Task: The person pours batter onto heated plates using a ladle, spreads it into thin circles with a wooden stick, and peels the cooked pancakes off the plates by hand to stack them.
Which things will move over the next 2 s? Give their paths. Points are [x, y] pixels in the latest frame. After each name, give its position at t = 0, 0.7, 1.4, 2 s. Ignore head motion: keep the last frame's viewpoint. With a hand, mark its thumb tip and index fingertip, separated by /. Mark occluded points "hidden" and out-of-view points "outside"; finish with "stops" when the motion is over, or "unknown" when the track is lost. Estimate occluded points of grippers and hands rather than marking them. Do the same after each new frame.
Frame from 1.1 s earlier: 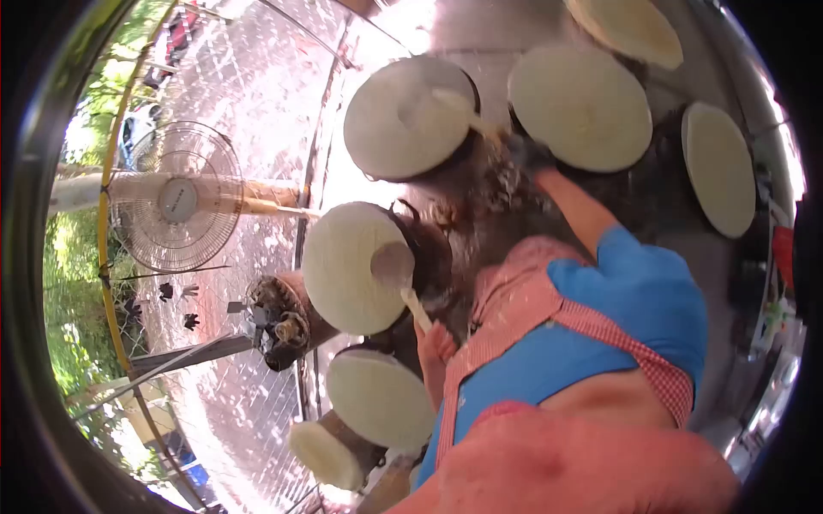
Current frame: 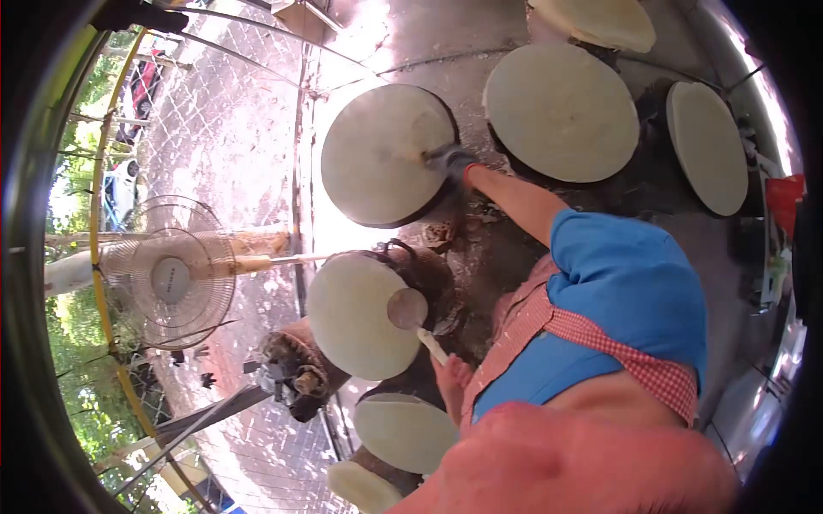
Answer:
metal ladle with pale handle: [418, 328] [415, 342] [397, 219] [447, 307]
wooden batter spreader stick: [427, 157] [446, 116] [444, 177] [514, 236]
left hand: [454, 354]/[436, 342] [432, 359]/[435, 371] [413, 214]/[406, 220] [447, 318]/[454, 338]
right hand: [423, 145]/[426, 143] [445, 117]/[449, 118] [501, 191]/[487, 182] [550, 255]/[547, 234]

